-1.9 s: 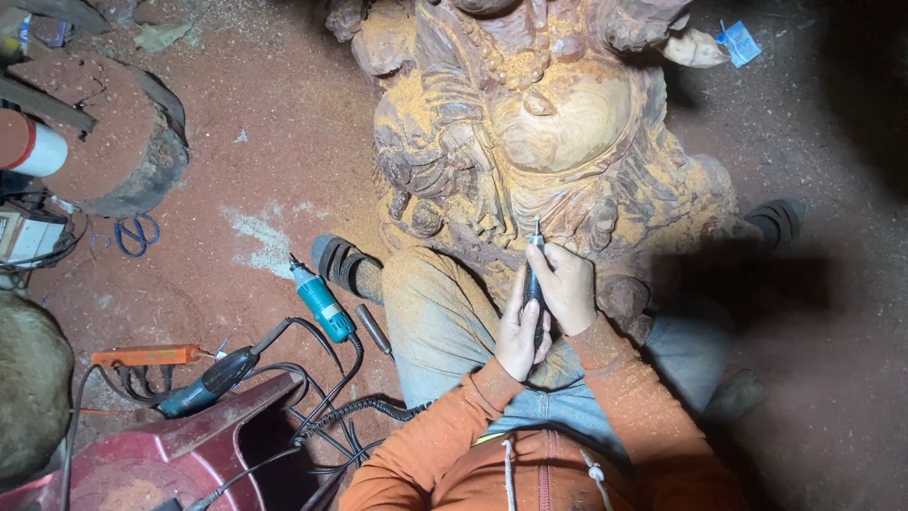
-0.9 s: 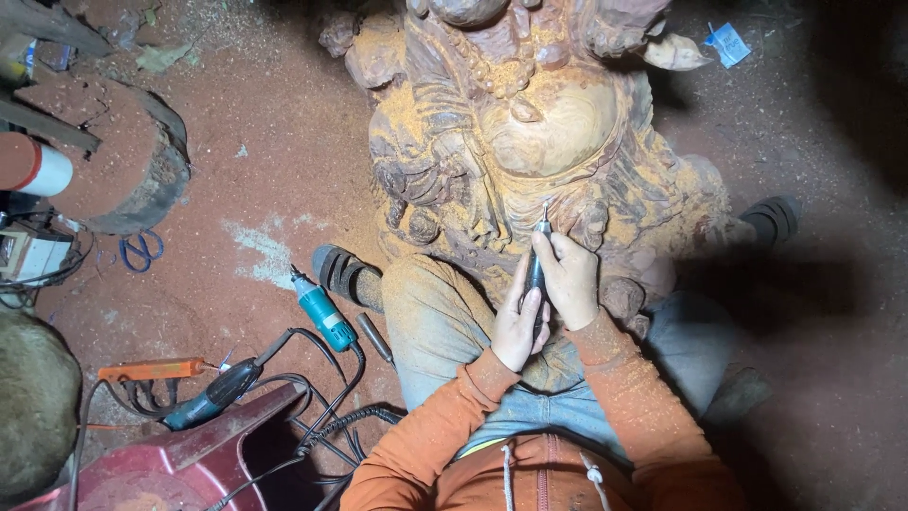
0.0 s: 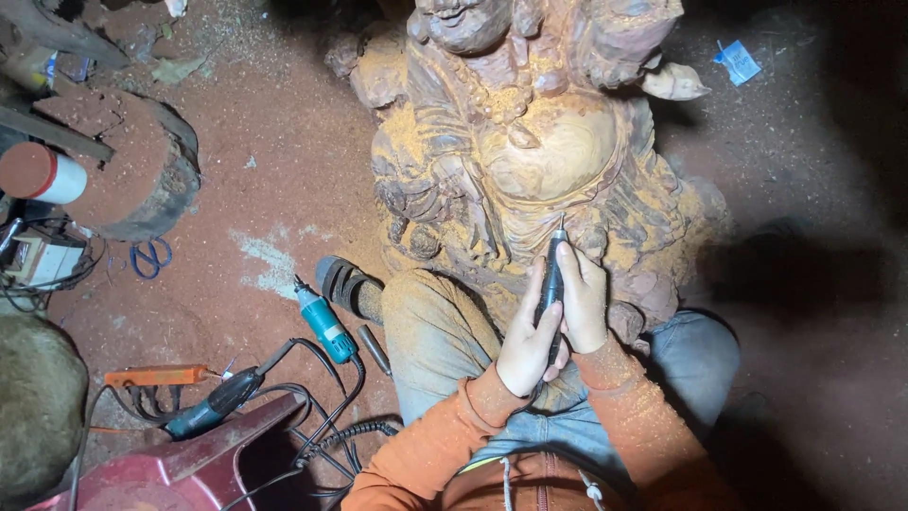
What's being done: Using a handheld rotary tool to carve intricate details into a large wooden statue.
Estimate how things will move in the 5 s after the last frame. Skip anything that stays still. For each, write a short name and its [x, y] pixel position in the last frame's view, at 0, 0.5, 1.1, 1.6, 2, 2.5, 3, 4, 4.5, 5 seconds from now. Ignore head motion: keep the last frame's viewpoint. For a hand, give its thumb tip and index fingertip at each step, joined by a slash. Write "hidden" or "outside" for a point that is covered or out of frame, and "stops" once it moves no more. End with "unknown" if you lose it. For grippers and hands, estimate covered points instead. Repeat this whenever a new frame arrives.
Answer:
black handheld rotary carving tool: [552, 278] [550, 283] [545, 291] [547, 294] [546, 296] [546, 303] [547, 294] [548, 287] [537, 298] [536, 301]
left hand: [550, 306]/[534, 258] [550, 308]/[532, 261] [547, 318]/[525, 276] [549, 319]/[526, 277] [547, 320]/[524, 280] [546, 325]/[524, 285] [546, 314]/[528, 270] [546, 309]/[528, 262] [536, 318]/[519, 277] [534, 318]/[519, 280]
right hand: [561, 241]/[553, 269] [554, 245]/[548, 274] [545, 256]/[535, 270] [545, 261]/[538, 278] [544, 262]/[535, 277] [542, 268]/[535, 283] [548, 258]/[539, 274] [552, 249]/[546, 269] [535, 263]/[530, 283] [534, 268]/[532, 287]

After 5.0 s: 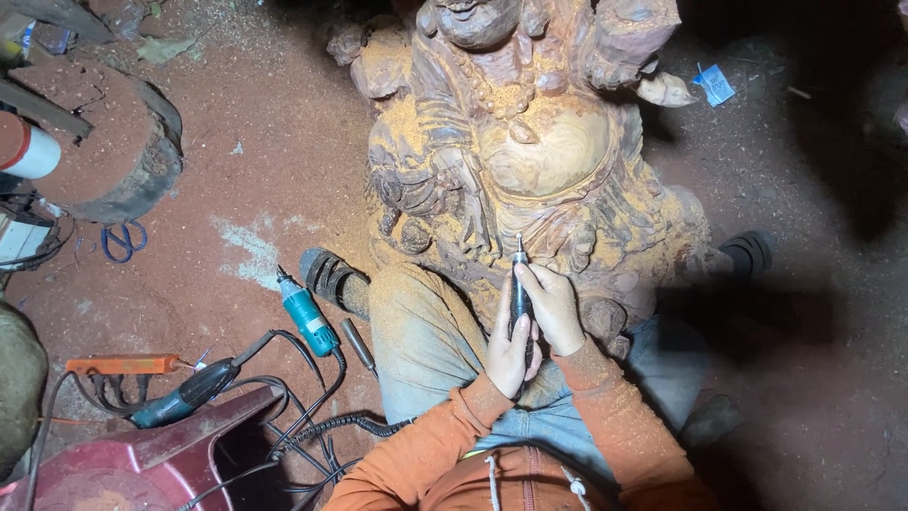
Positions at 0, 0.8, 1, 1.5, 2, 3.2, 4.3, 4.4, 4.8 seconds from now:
left hand: [517, 314]/[504, 278] [519, 315]/[506, 277] [517, 317]/[504, 281] [520, 316]/[506, 278] [519, 315]/[505, 278] [506, 314]/[497, 277] [504, 306]/[494, 270] stops
right hand: [519, 266]/[516, 285] [520, 268]/[515, 286] [519, 269]/[515, 288] [525, 270]/[515, 281] [524, 269]/[517, 281] [512, 264]/[511, 289] [506, 256]/[504, 279] stops

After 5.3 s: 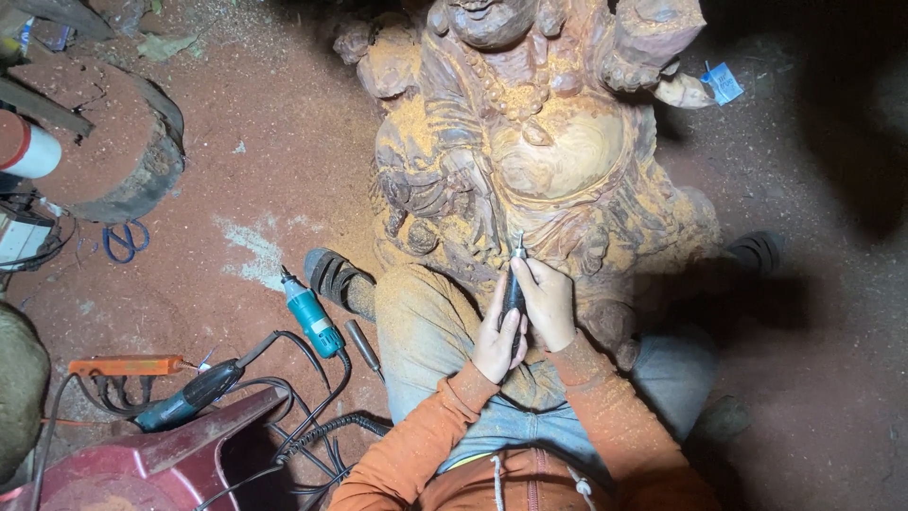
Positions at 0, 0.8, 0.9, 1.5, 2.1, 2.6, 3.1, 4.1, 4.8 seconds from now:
black handheld rotary carving tool: [515, 292] [512, 294] [514, 294] [511, 291] [520, 295] [494, 348] [507, 326] [468, 281] [476, 282]
left hand: [509, 310]/[499, 274] [507, 310]/[497, 274] [507, 310]/[497, 273] [504, 308]/[494, 272] [513, 312]/[506, 274] [495, 365]/[485, 327] [497, 342]/[495, 304] [467, 299]/[479, 266] [479, 297]/[492, 264]
right hand: [513, 260]/[513, 288] [509, 261]/[509, 286] [511, 261]/[509, 285] [508, 257]/[506, 279] [524, 261]/[519, 284] [496, 323]/[497, 334] [508, 302]/[517, 329] [491, 261]/[473, 260] [504, 258]/[482, 258]

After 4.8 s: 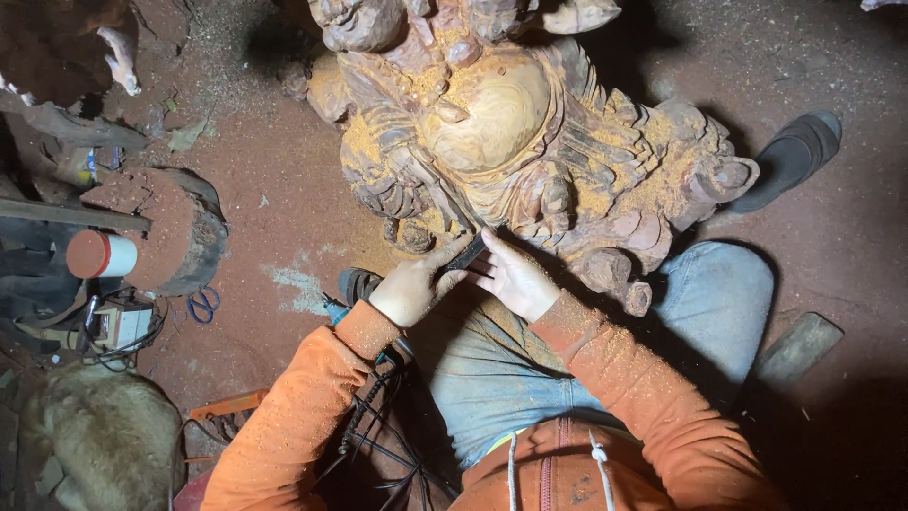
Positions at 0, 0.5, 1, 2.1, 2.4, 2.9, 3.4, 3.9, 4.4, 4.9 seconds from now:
black handheld rotary carving tool: [463, 257] [461, 258] [464, 258] [460, 264] [502, 280] [507, 282] [521, 282] [523, 270] [521, 275] [520, 277]
left hand: [464, 271]/[474, 235] [465, 270]/[472, 236] [464, 274]/[472, 241] [459, 285]/[461, 245] [501, 298]/[492, 262] [511, 297]/[497, 266] [524, 298]/[509, 265] [526, 286]/[511, 252] [523, 291]/[509, 258] [523, 293]/[509, 260]
right hand: [482, 226]/[471, 231] [481, 226]/[469, 230] [481, 229]/[473, 234] [471, 237]/[465, 240] [492, 257]/[507, 275] [495, 254]/[505, 269] [508, 252]/[519, 267] [506, 242]/[523, 260] [508, 244]/[525, 263] [505, 248]/[527, 267]

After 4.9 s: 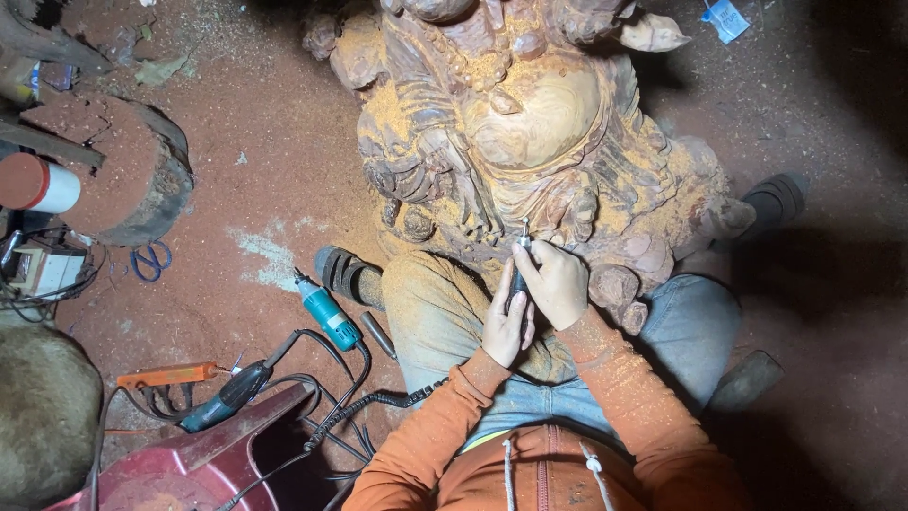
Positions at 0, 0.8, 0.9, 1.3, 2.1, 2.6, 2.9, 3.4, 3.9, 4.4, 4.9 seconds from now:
black handheld rotary carving tool: [519, 278] [518, 279] [516, 280] [517, 279] [533, 262] [534, 261] [540, 255] [514, 297] [464, 327] [463, 328] [453, 346]
left hand: [517, 295]/[507, 260] [516, 295]/[505, 260] [515, 295]/[504, 261] [515, 295]/[504, 262] [530, 279]/[521, 243] [531, 278]/[521, 241] [537, 272]/[528, 233] [517, 316]/[501, 278] [482, 348]/[451, 311] [483, 354]/[457, 314] [475, 369]/[447, 329]
right hand: [514, 247]/[530, 269] [515, 249]/[532, 270] [513, 249]/[531, 272] [512, 249]/[530, 269] [534, 230]/[540, 246] [533, 230]/[540, 244] [542, 220]/[549, 244] [517, 285]/[522, 284] [581, 406]/[563, 398] [609, 388]/[601, 368] outside/[585, 490]

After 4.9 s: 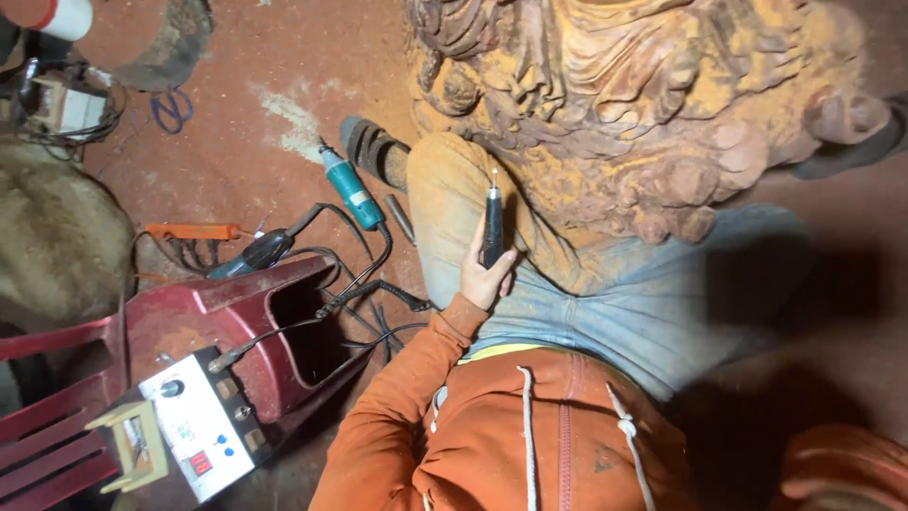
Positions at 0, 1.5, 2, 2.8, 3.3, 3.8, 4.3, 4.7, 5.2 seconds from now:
black handheld rotary carving tool: [492, 229] [492, 237] [492, 232] [506, 237] [550, 234] [577, 200] [602, 188] stops
left hand: [512, 255]/[488, 209] [509, 262]/[480, 220] [509, 258]/[480, 214] [506, 259]/[498, 217] [543, 250]/[553, 205] [561, 226]/[569, 180] [585, 215]/[593, 169] [586, 211]/[590, 167] [589, 208]/[591, 164]

